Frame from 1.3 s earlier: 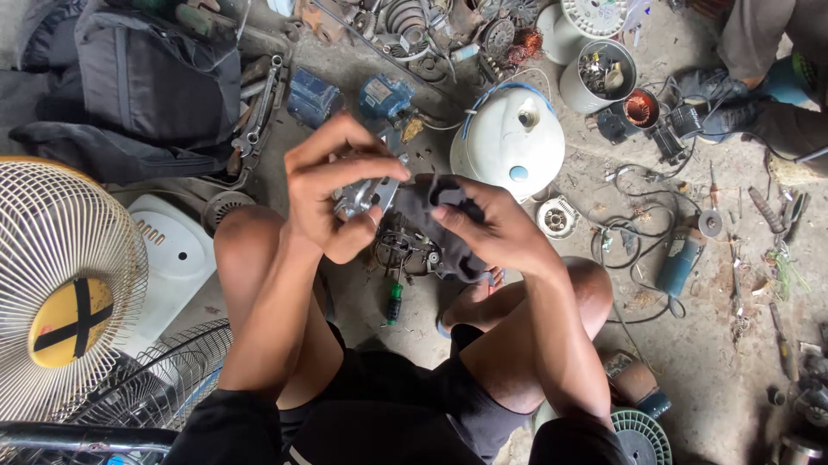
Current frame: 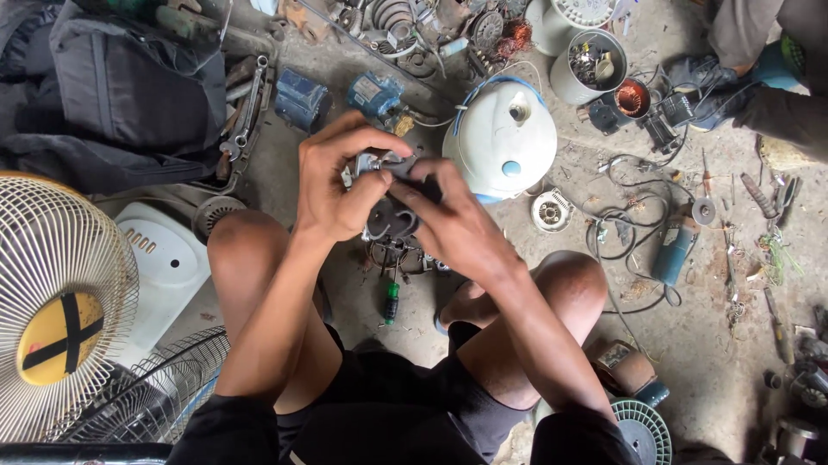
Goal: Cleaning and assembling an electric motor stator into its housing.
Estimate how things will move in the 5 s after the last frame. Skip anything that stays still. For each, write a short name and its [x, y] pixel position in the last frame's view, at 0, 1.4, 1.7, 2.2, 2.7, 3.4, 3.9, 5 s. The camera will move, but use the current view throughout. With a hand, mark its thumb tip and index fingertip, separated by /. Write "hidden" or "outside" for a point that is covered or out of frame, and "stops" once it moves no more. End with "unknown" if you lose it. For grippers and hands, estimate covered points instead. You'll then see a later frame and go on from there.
silver metal motor end cover: [370, 165] [408, 224] [398, 213] [387, 191] [393, 200] [401, 185] [387, 196] [386, 192]
dark grey cloth rag: [404, 196] [432, 196] [444, 198] [425, 180] [424, 195] [436, 181] [450, 204] [422, 200]
left hand: [388, 181]/[407, 154] [426, 169]/[427, 168] [408, 161]/[405, 150] [405, 180]/[401, 153] [422, 204]/[400, 181] [417, 187]/[405, 149] [392, 181]/[376, 150] [401, 181]/[391, 157]
right hand: [401, 211]/[389, 193] [420, 195]/[418, 170] [431, 185]/[415, 165] [411, 179]/[418, 181] [407, 199]/[409, 192] [415, 182]/[432, 197] [422, 214]/[432, 212] [394, 216]/[401, 193]

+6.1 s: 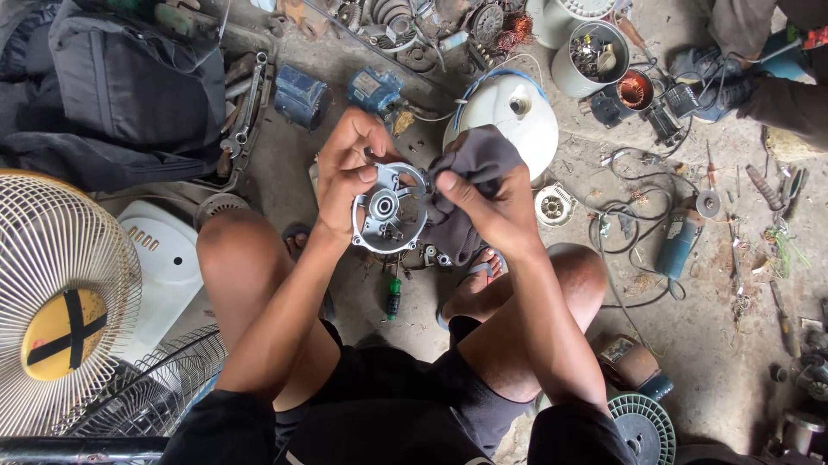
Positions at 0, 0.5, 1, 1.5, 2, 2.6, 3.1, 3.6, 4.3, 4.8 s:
silver metal motor end cover: [389, 208] [325, 130] [399, 133] [396, 130] [394, 127] [402, 152] [409, 172] [350, 133] [335, 137] [343, 147]
dark grey cloth rag: [463, 181] [459, 185] [489, 146] [445, 180] [440, 159] [436, 159] [440, 126] [382, 177] [343, 231] [436, 171]
left hand: [376, 176]/[381, 152] [273, 113]/[304, 91] [348, 103]/[407, 127] [424, 153]/[435, 153] [383, 130]/[402, 166] [413, 156]/[425, 155] [390, 158]/[408, 128] [328, 121]/[332, 96] [286, 122]/[331, 92] [286, 134]/[351, 104]
right hand: [436, 178]/[441, 183] [430, 173]/[437, 146] [554, 103]/[511, 104] [430, 171]/[404, 164] [411, 177]/[448, 109] [427, 164]/[415, 123] [449, 138]/[447, 128] [408, 187]/[387, 166] [351, 262]/[335, 207] [492, 173]/[450, 181]

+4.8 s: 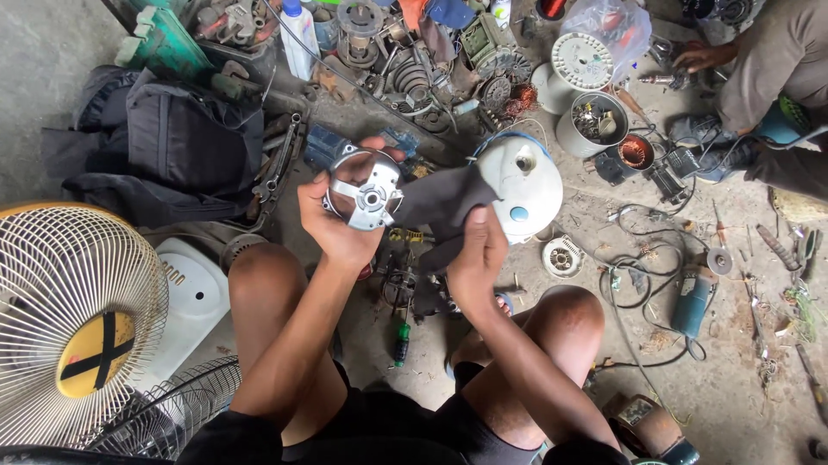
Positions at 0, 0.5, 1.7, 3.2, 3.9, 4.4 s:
silver metal motor end cover: [364, 190] [370, 197] [384, 209] [387, 205] [390, 208] [397, 209]
dark grey cloth rag: [442, 213] [420, 207] [421, 216] [432, 226] [432, 247] [441, 227]
left hand: [317, 178]/[372, 155] [332, 189]/[388, 156] [341, 203]/[396, 167] [354, 190]/[402, 174] [360, 199]/[407, 169] [360, 195]/[413, 172]
right hand: [491, 216]/[455, 222] [401, 235]/[402, 200] [426, 207]/[419, 208] [421, 206]/[428, 184] [414, 205]/[415, 210] [457, 174]/[429, 213]

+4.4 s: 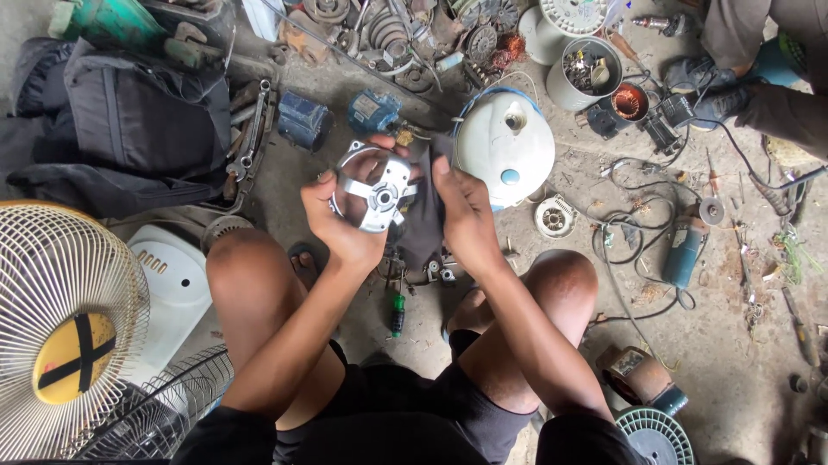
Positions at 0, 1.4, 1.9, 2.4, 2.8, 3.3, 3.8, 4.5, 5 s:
silver metal motor end cover: [375, 189] [372, 189] [383, 190] [383, 191] [400, 203] [393, 188] [388, 173] [363, 176] [374, 177]
dark grey cloth rag: [426, 207] [415, 181] [425, 181] [438, 181] [450, 179] [464, 205] [453, 182] [417, 226] [394, 215]
left hand: [332, 175]/[390, 144] [332, 187]/[380, 141] [344, 183]/[396, 146] [342, 175]/[393, 154] [368, 187]/[417, 178] [359, 162]/[421, 145] [347, 141]/[378, 143] [316, 139]/[331, 146] [347, 159]/[374, 173]
right hand: [440, 145]/[412, 190] [410, 175]/[403, 195] [438, 164]/[419, 196] [412, 180]/[414, 150] [443, 170]/[436, 190] [475, 156]/[466, 168] [467, 155]/[461, 159] [393, 219]/[396, 203] [379, 205]/[383, 200]

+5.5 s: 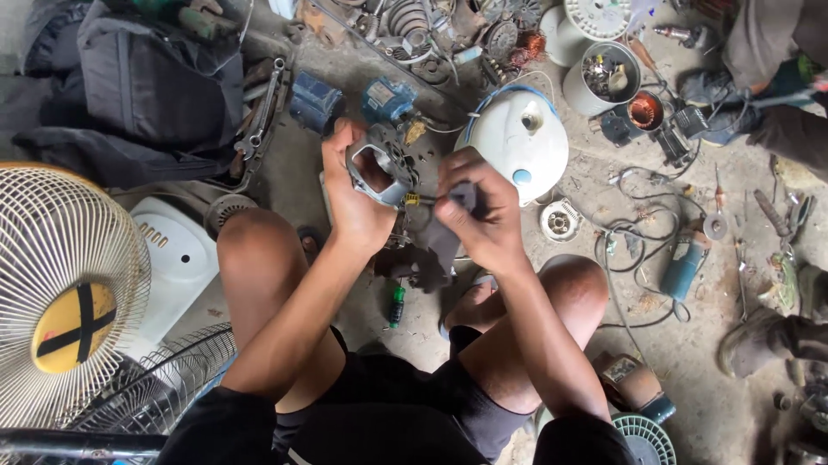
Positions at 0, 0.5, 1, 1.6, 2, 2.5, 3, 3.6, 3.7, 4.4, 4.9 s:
silver metal motor end cover: [379, 168] [402, 184] [386, 172] [418, 195] [377, 158] [419, 154] [427, 211] [396, 162] [398, 166] [410, 188] [401, 178]
dark grey cloth rag: [437, 232] [432, 188] [461, 199] [463, 164] [478, 181] [468, 180] [469, 197] [457, 197] [438, 211] [424, 189] [432, 193]
left hand: [345, 127]/[357, 144] [372, 145]/[384, 162] [354, 128]/[380, 154] [387, 153]/[402, 168] [333, 115]/[379, 132] [344, 125]/[395, 146] [385, 140]/[451, 139] [422, 169]/[423, 106] [410, 157]/[420, 108] [407, 140]/[430, 151] [388, 125]/[409, 139]
right hand: [436, 200]/[441, 195] [416, 171]/[426, 168] [474, 153]/[475, 156] [442, 152]/[442, 150] [485, 148]/[482, 149] [437, 167]/[453, 143] [428, 196]/[429, 173] [462, 192]/[458, 169] [443, 203]/[435, 184] [434, 171]/[431, 173] [411, 197]/[424, 149]

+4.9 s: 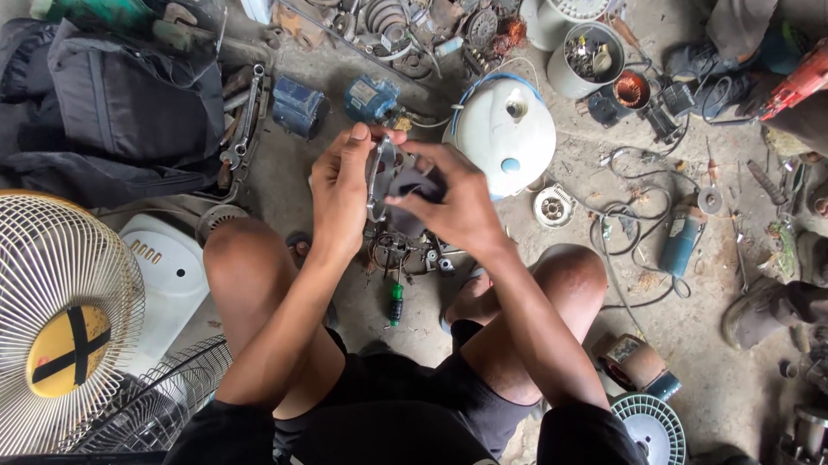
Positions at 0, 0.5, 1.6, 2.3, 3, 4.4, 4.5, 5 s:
dark grey cloth rag: [414, 191] [394, 173] [404, 169] [423, 193] [408, 174] [423, 177] [435, 194] [415, 175]
left hand: [364, 125]/[387, 138] [370, 123]/[398, 151] [364, 121]/[383, 134] [341, 163]/[392, 129] [366, 158]/[405, 147] [367, 151]/[402, 149] [359, 149]/[392, 144] [372, 152]/[400, 142]
right hand: [393, 196]/[402, 147] [401, 174]/[403, 156] [411, 166]/[419, 189] [413, 198]/[406, 146] [397, 166]/[414, 203] [414, 162]/[412, 171] [437, 143]/[437, 163] [396, 192]/[414, 184]

